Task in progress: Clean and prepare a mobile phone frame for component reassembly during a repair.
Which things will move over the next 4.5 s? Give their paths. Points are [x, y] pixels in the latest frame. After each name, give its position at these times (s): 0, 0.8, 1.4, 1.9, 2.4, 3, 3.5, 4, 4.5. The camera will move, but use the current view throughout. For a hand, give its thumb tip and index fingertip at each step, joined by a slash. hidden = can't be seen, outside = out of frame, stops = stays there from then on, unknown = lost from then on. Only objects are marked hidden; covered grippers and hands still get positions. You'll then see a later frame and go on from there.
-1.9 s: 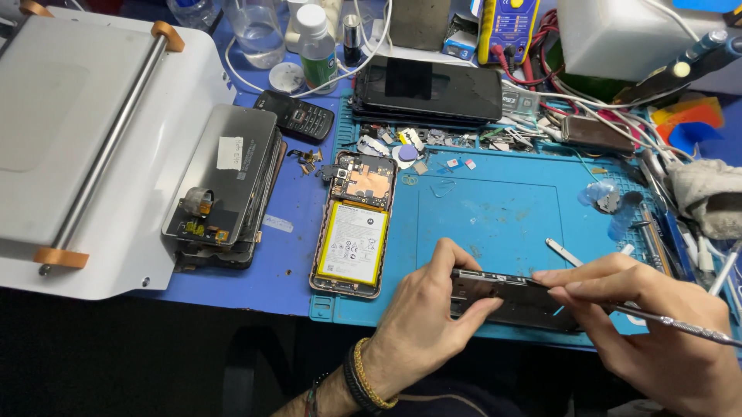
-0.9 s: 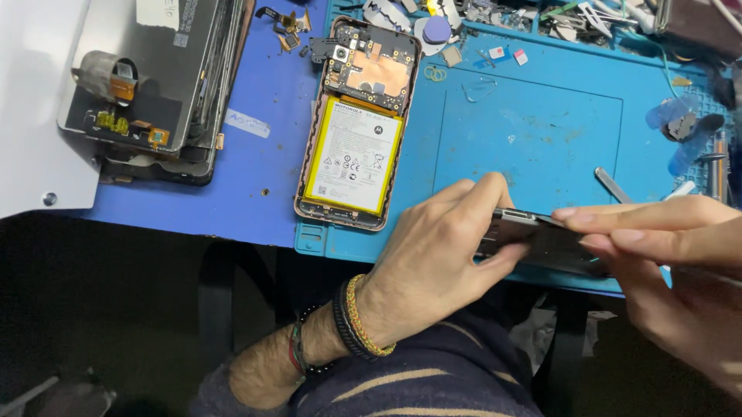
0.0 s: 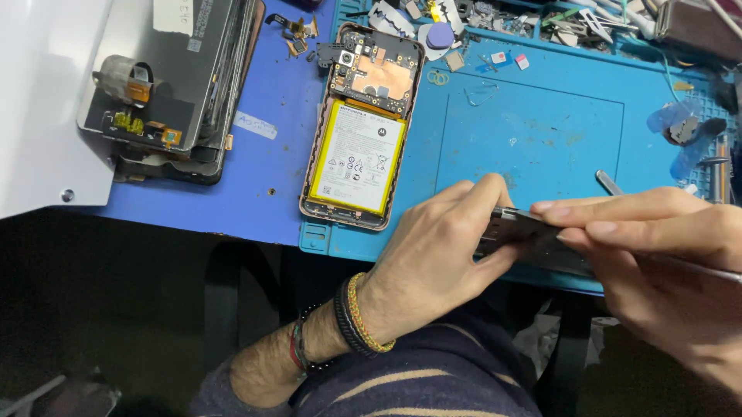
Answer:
black phone frame: [545, 243] [541, 245] [550, 252] [559, 259] [593, 264] stops
double-ended metal pry tool: [672, 262] [657, 245] [683, 258] [738, 253] outside outside outside outside outside
left hand: [517, 252]/[496, 208] [515, 258]/[500, 213] [513, 262]/[505, 215] [525, 265]/[511, 226] [556, 269]/[556, 227] [558, 271]/[546, 227] [560, 271]/[549, 226] stops
right hand: [592, 218]/[613, 215] [567, 219]/[606, 213] [574, 225]/[616, 219] [567, 246]/[586, 238] [610, 251]/[631, 234] [618, 234]/[653, 231] [608, 236]/[644, 234] [604, 243]/[633, 238] [610, 237]/[644, 237]

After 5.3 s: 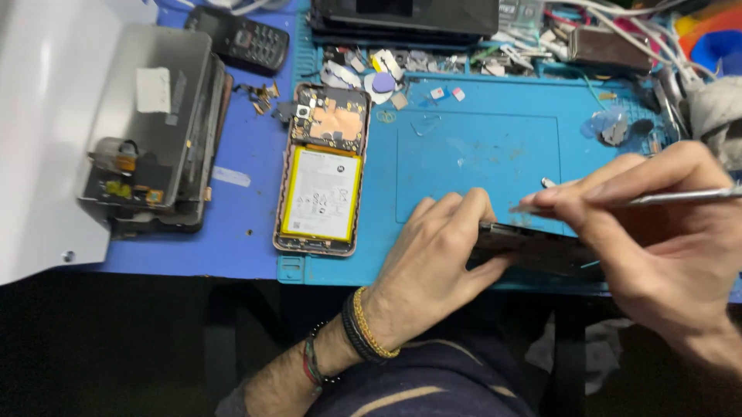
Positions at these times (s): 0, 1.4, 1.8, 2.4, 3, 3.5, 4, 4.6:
black phone frame: [538, 251] [521, 248] [532, 247] [530, 254] [551, 239] [504, 208] [497, 193] [503, 199]
double-ended metal pry tool: [667, 199] [612, 219] [643, 212] [664, 224] [728, 203] outside outside outside
left hand: [504, 263]/[484, 223] [500, 265]/[487, 219] [504, 263]/[493, 217] [505, 268]/[491, 227] [530, 237]/[506, 199] [522, 195]/[526, 138] [511, 176]/[501, 137] [510, 190]/[504, 158]
right hand: [555, 208]/[589, 198] [536, 207]/[559, 198] [543, 217]/[582, 209] [536, 233]/[556, 225] [586, 209]/[613, 198] [602, 215]/[638, 207] [644, 183]/[697, 169] [734, 148]/outside

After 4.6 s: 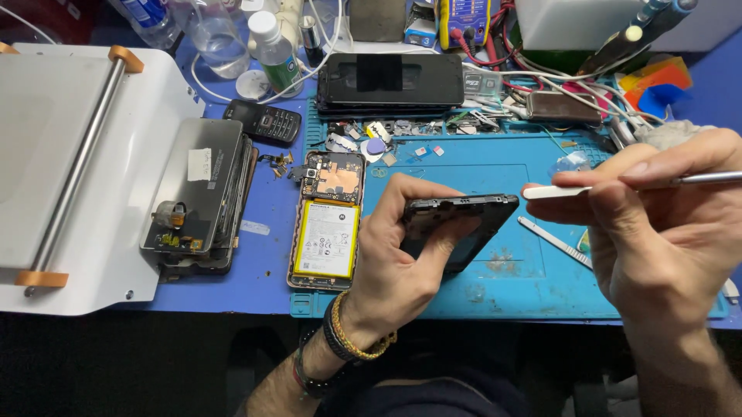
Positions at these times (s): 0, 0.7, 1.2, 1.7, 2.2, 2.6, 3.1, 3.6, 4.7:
double-ended metal pry tool: [690, 180] [674, 179] [671, 194] [666, 201] [672, 217] [685, 224] [678, 226] [680, 221] [676, 230]
left hand: [464, 224]/[452, 200] [466, 227]/[454, 203] [467, 230]/[454, 206] [470, 234]/[454, 208] [468, 232]/[462, 208] [468, 238]/[455, 208] [469, 239]/[456, 208] [479, 240]/[466, 215] [480, 242]/[465, 216]
right hand: [609, 177]/[638, 173] [583, 183]/[609, 187] [583, 190]/[613, 191] [583, 195]/[608, 199] [597, 213]/[629, 204] [607, 218]/[636, 212] [594, 219]/[624, 222] [618, 216]/[600, 215] [601, 221]/[587, 230]

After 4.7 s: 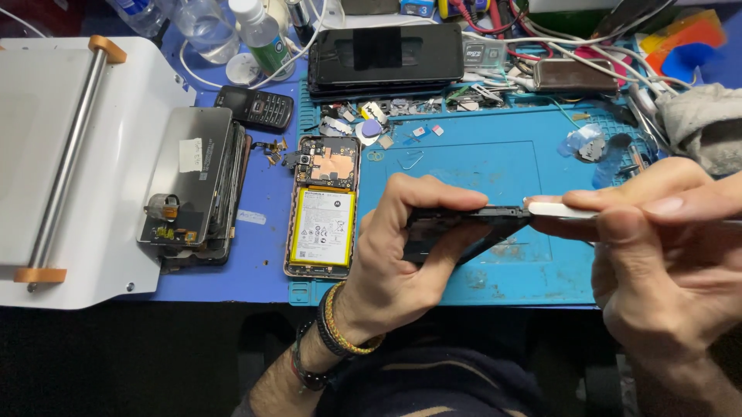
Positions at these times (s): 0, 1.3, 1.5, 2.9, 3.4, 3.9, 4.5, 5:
black phone frame: [464, 234] [457, 237] [457, 237] [457, 235] [457, 235] [459, 237] [462, 238] [455, 221]
double-ended metal pry tool: [701, 218] [693, 220] [693, 224] [698, 227] [700, 228] [701, 214] [702, 216] [686, 209]
right hand: [615, 208]/[599, 217] [614, 213]/[624, 200] [611, 214]/[639, 209] [599, 209]/[637, 210] [607, 217]/[641, 212] [604, 208]/[646, 202] [605, 202]/[636, 196] [607, 190]/[631, 194]

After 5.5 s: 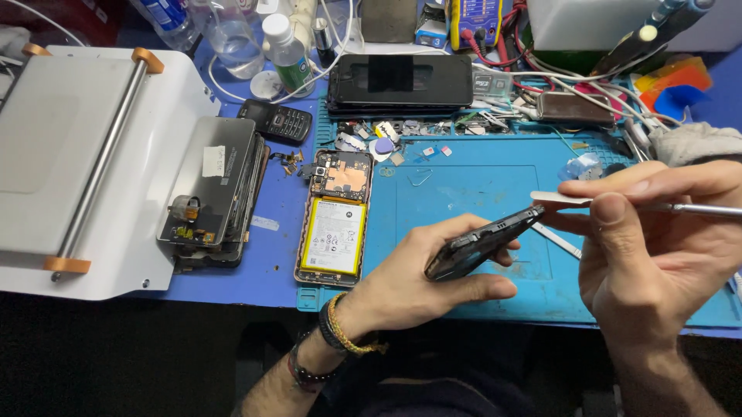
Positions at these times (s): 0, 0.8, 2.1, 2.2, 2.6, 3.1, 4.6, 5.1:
black phone frame: [481, 244] [439, 359] [452, 370] [452, 371] stops
double-ended metal pry tool: [690, 208] [608, 262] [547, 326] [551, 327] [562, 326] [553, 322] [540, 317] [512, 318]
left hand: [506, 288]/[510, 242] [456, 363]/[475, 371] [466, 373]/[482, 386] [466, 373]/[481, 385] [466, 373]/[482, 385] [466, 374]/[483, 382] [470, 378]/[484, 387] [474, 382]/[485, 387]
right hand: [609, 187]/[639, 192] [601, 260]/[590, 267] [513, 320]/[510, 309] [516, 317]/[512, 311] [525, 316]/[522, 319] [524, 319]/[523, 308] [501, 319]/[498, 312] [480, 324]/[480, 303]

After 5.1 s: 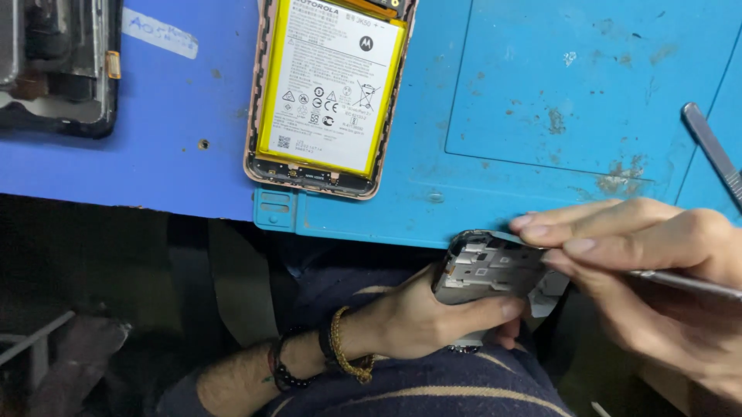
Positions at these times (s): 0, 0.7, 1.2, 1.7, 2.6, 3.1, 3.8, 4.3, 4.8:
black phone frame: [487, 287] [489, 287] [490, 289] [493, 288] [496, 287] [490, 289] [484, 297] [469, 247] [479, 264]
double-ended metal pry tool: [661, 278] [662, 275] [663, 288] [705, 234] [685, 247] [679, 261] [675, 282] [702, 242] [702, 257]
left hand: [515, 307]/[524, 309] [514, 311]/[523, 309] [517, 312]/[528, 309] [516, 306]/[528, 308] [516, 306]/[528, 305] [515, 309]/[523, 310] [512, 320]/[518, 321] [497, 291]/[513, 255] [506, 295]/[525, 273]
right hand: [571, 253]/[607, 238] [568, 245]/[596, 233] [558, 251]/[593, 239] [624, 238]/[616, 227] [592, 237]/[613, 225] [585, 246]/[619, 223] [569, 267]/[602, 250] [541, 261]/[569, 264] [556, 263]/[585, 263]

